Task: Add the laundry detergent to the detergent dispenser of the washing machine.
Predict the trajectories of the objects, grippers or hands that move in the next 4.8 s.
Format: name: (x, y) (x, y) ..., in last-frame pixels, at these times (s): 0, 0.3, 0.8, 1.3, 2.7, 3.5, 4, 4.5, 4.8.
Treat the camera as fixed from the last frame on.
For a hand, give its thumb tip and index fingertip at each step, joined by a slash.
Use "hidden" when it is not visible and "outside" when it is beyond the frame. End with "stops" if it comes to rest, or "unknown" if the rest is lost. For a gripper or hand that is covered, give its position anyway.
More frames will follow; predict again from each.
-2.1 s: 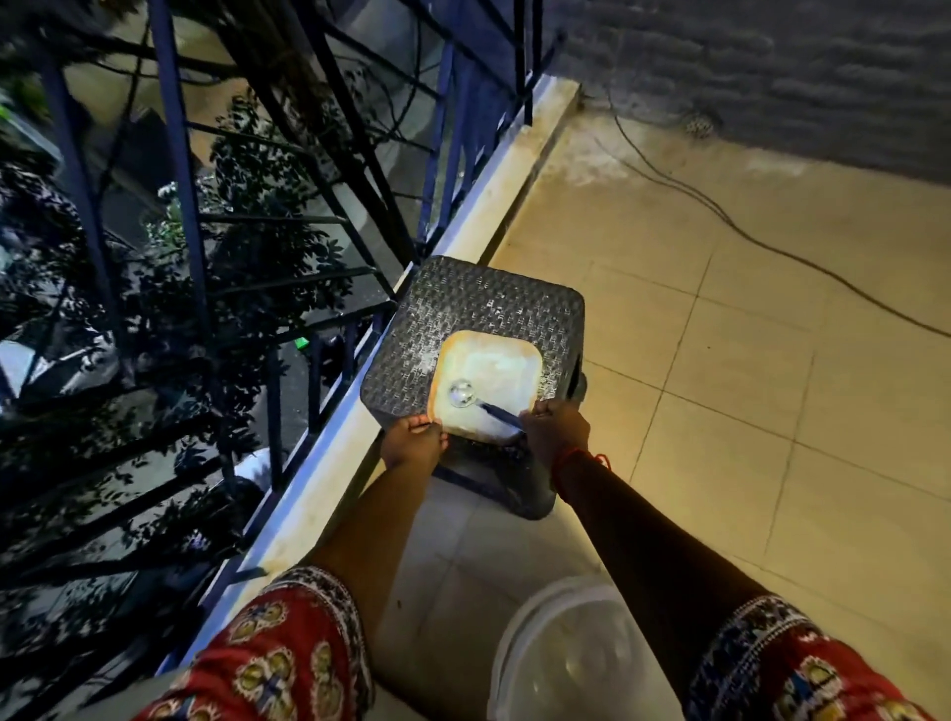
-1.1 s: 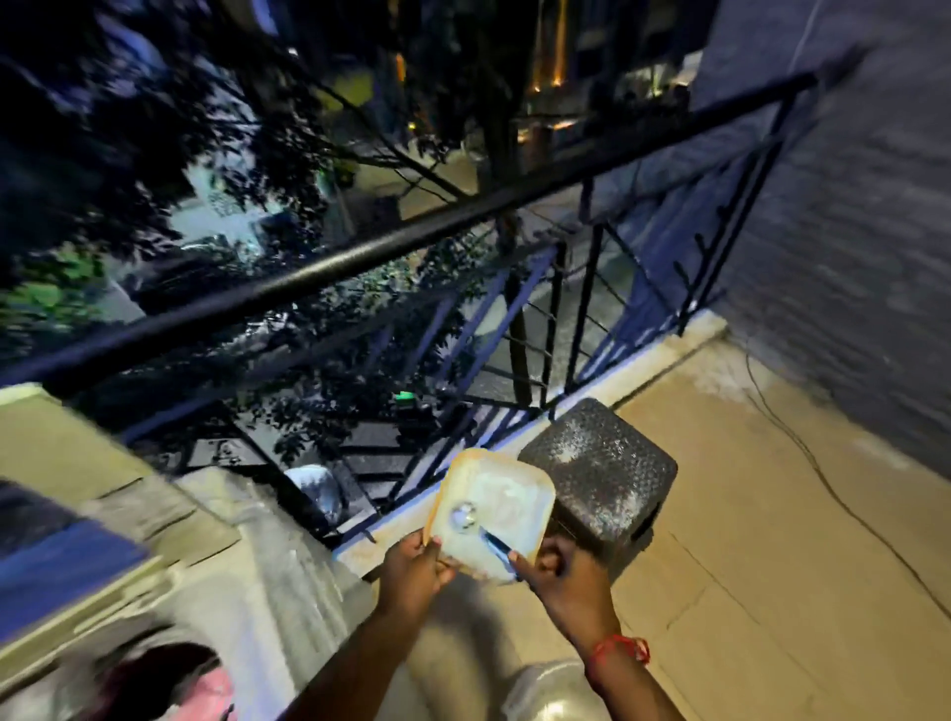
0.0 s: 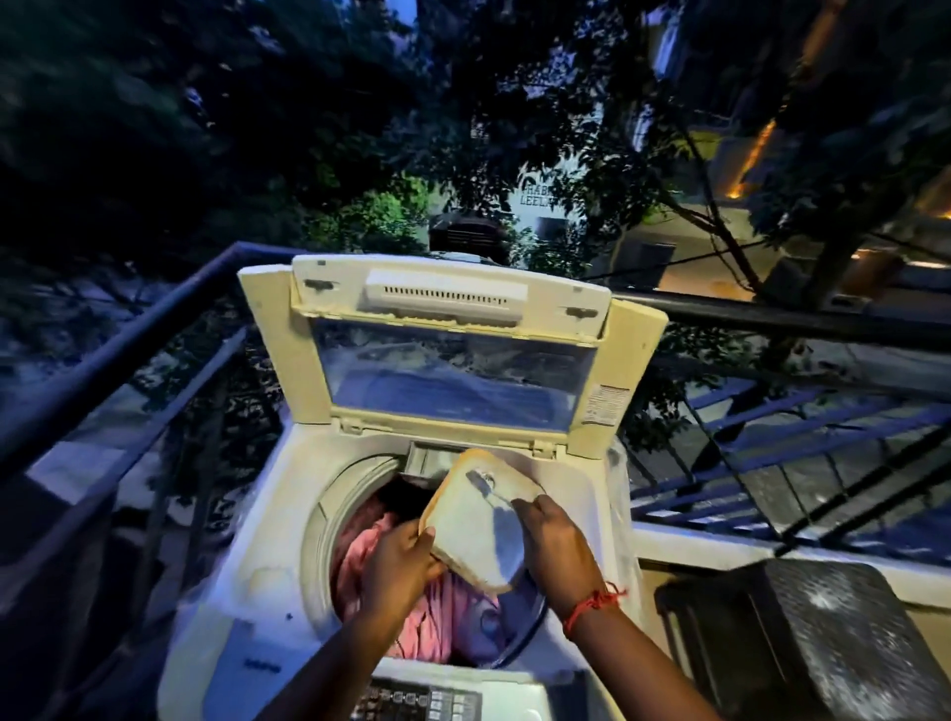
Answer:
square white detergent dish: (481, 519) (440, 509) (396, 501) (368, 506) (356, 516) (455, 519) (629, 569) (828, 636) (886, 664)
metal spoon with blue handle: (496, 497) (443, 522) (387, 545) (347, 537) (449, 470) (465, 538) (628, 592) (818, 660) (878, 683)
left hand: (431, 533)/(444, 527) (389, 533)/(401, 524) (357, 532)/(372, 540) (331, 551)/(345, 553) (314, 547)/(325, 537) (409, 546)/(423, 535) (570, 574)/(585, 562) (758, 610)/(770, 609) (819, 625)/(818, 625)
right hand: (526, 566)/(513, 516) (480, 554)/(463, 533) (388, 574)/(388, 588) (353, 557)/(342, 569) (450, 490)/(453, 497) (478, 561)/(484, 547) (666, 626)/(673, 627) (862, 705)/(862, 708) outside

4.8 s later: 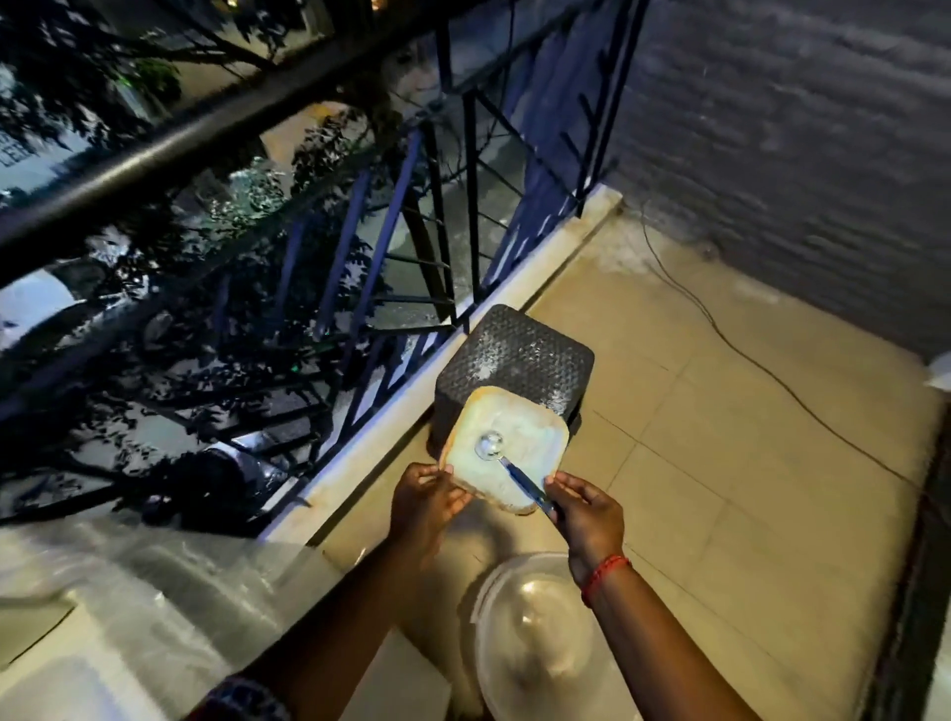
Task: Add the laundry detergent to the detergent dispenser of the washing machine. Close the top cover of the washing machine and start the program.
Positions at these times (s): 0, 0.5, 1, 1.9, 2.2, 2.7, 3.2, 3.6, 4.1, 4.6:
square white detergent dish: (504, 449) (526, 408) (523, 397) stops
metal spoon with blue handle: (511, 468) (529, 422) (524, 409) stops
left hand: (450, 470)/(448, 473) (489, 428)/(487, 422) (491, 414)/(483, 412) (398, 460)/(391, 412) (328, 544)/(300, 487) outside outside outside outside outside
right hand: (544, 481)/(551, 477) (549, 430)/(555, 430) (543, 416)/(549, 415) (456, 418)/(457, 388) (328, 531)/(321, 485) outside outside outside outside outside

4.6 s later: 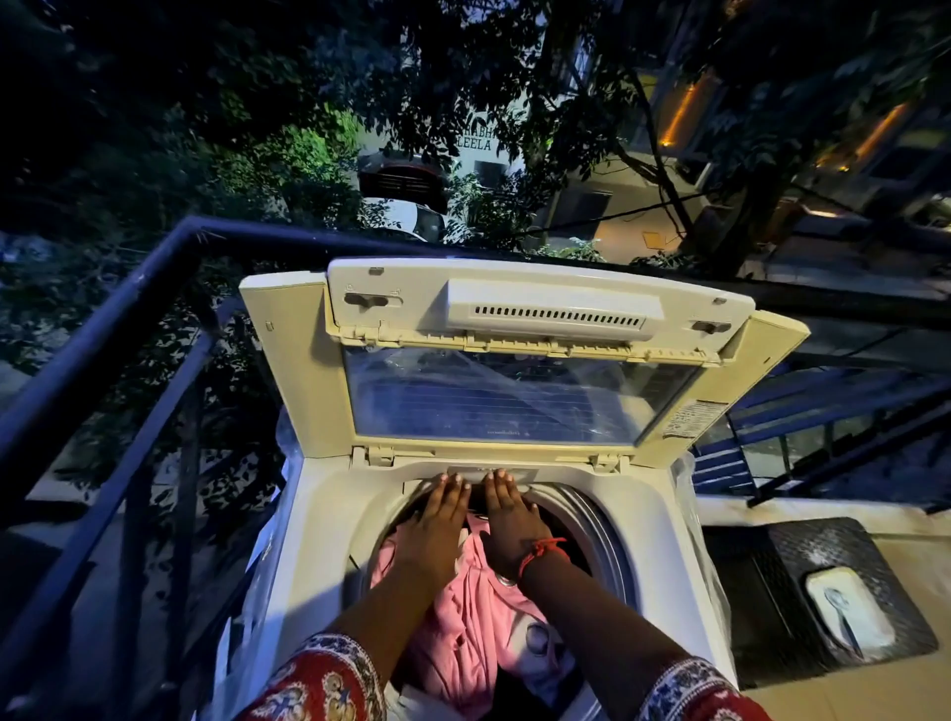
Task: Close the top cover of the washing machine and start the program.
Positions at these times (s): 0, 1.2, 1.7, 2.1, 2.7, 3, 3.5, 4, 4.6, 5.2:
washing machine lid with window: (508, 372) (512, 368) (518, 370) (526, 383) (538, 421) (547, 463) (541, 521) (533, 596) (515, 622) (514, 607)
left hand: (452, 543)/(464, 477) (541, 289)/(530, 240) (538, 276)/(527, 264) (545, 302)/(531, 281) (562, 386)/(537, 349) (553, 483)/(533, 448) (535, 605)/(510, 562) outside/(513, 674) outside outside
right hand: (486, 531)/(491, 473) (612, 282)/(613, 270) (608, 291)/(623, 273) (614, 309)/(625, 296) (641, 385)/(639, 358) (650, 489)/(639, 463) (649, 617)/(621, 571) outside/(608, 690) outside outside

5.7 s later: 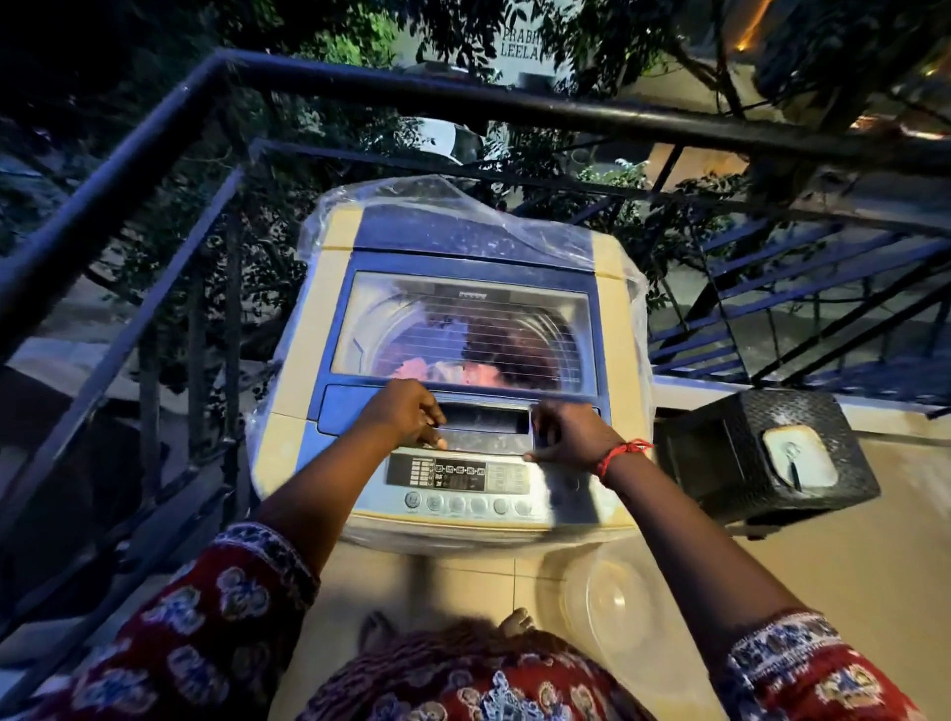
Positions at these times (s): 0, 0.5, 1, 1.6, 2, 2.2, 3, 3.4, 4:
right hand: (527, 461)/(541, 435) (570, 491)/(577, 455) (568, 492)/(575, 456) (558, 500)/(574, 454) (555, 507)/(571, 454) (555, 508)/(571, 454) (555, 506)/(570, 454) (553, 506)/(568, 454) (534, 448)/(557, 452)

